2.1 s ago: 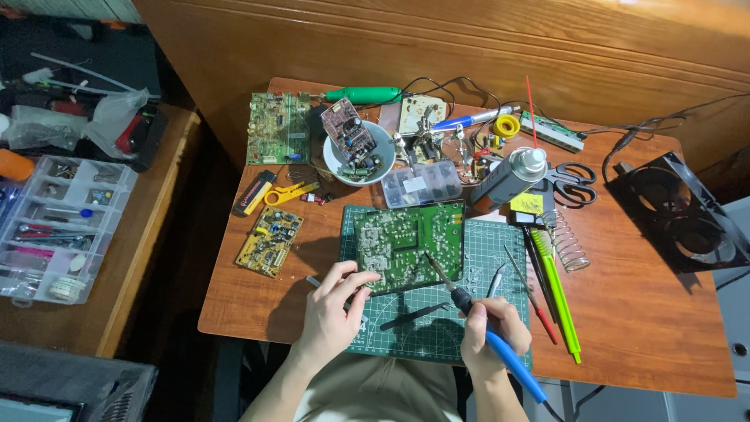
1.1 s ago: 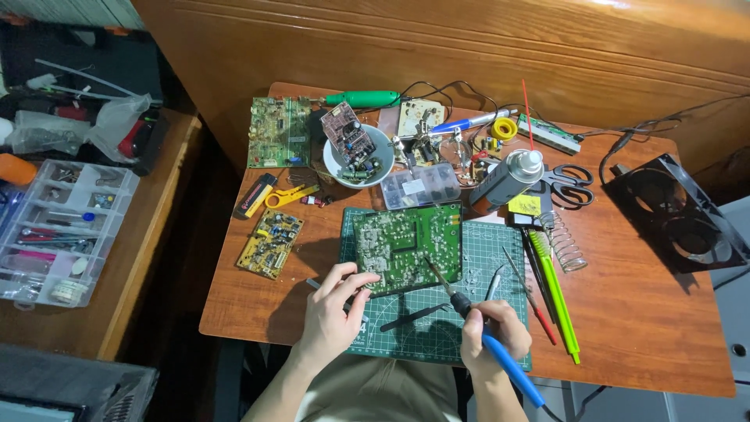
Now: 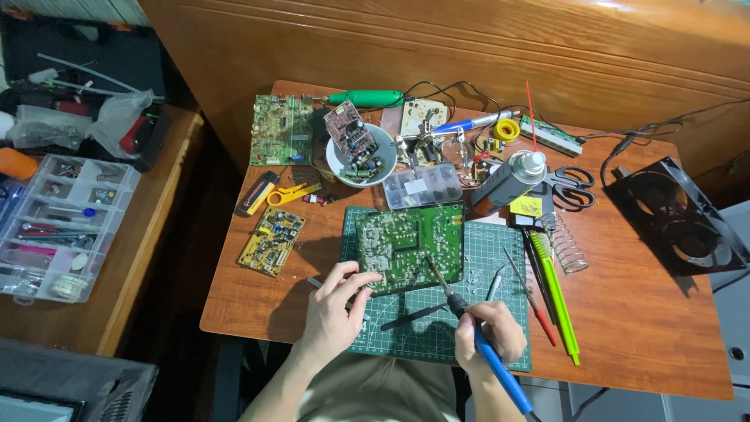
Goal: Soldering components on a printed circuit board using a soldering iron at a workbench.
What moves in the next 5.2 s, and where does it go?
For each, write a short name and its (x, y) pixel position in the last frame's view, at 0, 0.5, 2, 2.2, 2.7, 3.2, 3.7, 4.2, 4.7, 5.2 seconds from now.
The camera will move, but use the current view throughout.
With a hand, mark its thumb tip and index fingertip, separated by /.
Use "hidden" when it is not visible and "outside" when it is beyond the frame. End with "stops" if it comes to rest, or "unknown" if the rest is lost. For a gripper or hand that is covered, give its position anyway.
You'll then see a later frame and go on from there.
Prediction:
right hand: (473, 314)/(467, 314) (473, 314)/(469, 314) (468, 331)/(467, 318) (474, 320)/(480, 311) (472, 310)/(470, 310) (474, 311)/(472, 312) (478, 312)/(474, 313) (476, 316)/(473, 314) (476, 314)/(473, 313) (477, 309)/(472, 311)

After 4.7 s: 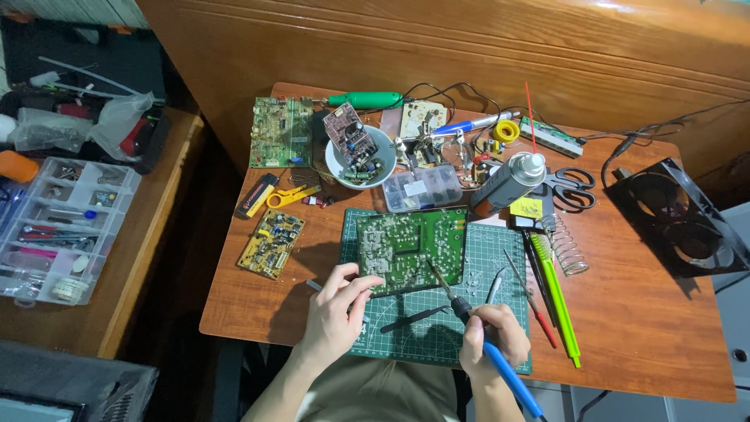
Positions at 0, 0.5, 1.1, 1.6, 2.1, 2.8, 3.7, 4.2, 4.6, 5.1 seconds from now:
blue-handled soldering iron: (478, 333) (476, 328) (477, 328) (481, 328) (474, 329) (471, 334) (474, 332) (478, 336) (498, 321) (487, 327)
right hand: (476, 317)/(473, 316) (477, 312)/(472, 313) (479, 311)/(474, 313) (481, 311)/(476, 313) (470, 316)/(467, 314) (470, 318)/(465, 316) (471, 318)/(467, 315) (476, 321)/(475, 316) (486, 309)/(488, 300) (479, 306)/(481, 310)

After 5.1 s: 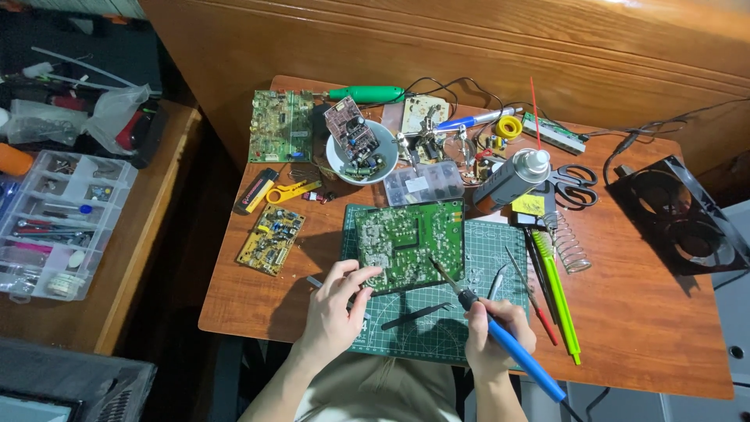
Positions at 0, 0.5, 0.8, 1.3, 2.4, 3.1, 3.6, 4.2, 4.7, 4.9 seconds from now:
blue-handled soldering iron: (489, 325) (483, 320) (487, 321) (485, 320) (478, 326) (477, 326) (472, 326) stops
right hand: (481, 303)/(483, 307) (472, 301)/(477, 306) (476, 300)/(481, 306) (474, 299)/(479, 303) (464, 308)/(470, 308) (464, 309)/(468, 307) (458, 309)/(465, 307) (460, 310)/(467, 306) (454, 310)/(463, 308) (454, 311)/(462, 310)

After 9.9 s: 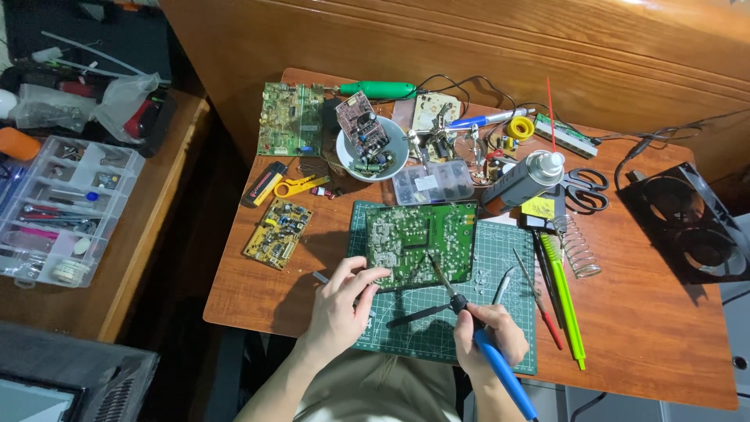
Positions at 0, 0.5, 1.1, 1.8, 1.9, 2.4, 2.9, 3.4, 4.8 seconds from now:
blue-handled soldering iron: (476, 329) (478, 330) (483, 323) (505, 323) (512, 308) (497, 324) (491, 322) (500, 319) (491, 326)
right hand: (465, 313)/(471, 311) (467, 314)/(474, 311) (465, 309)/(477, 302) (494, 306)/(494, 302) (491, 294)/(497, 287) (483, 309)/(492, 305) (477, 303)/(486, 302) (487, 299)/(492, 300) (475, 306)/(480, 304)

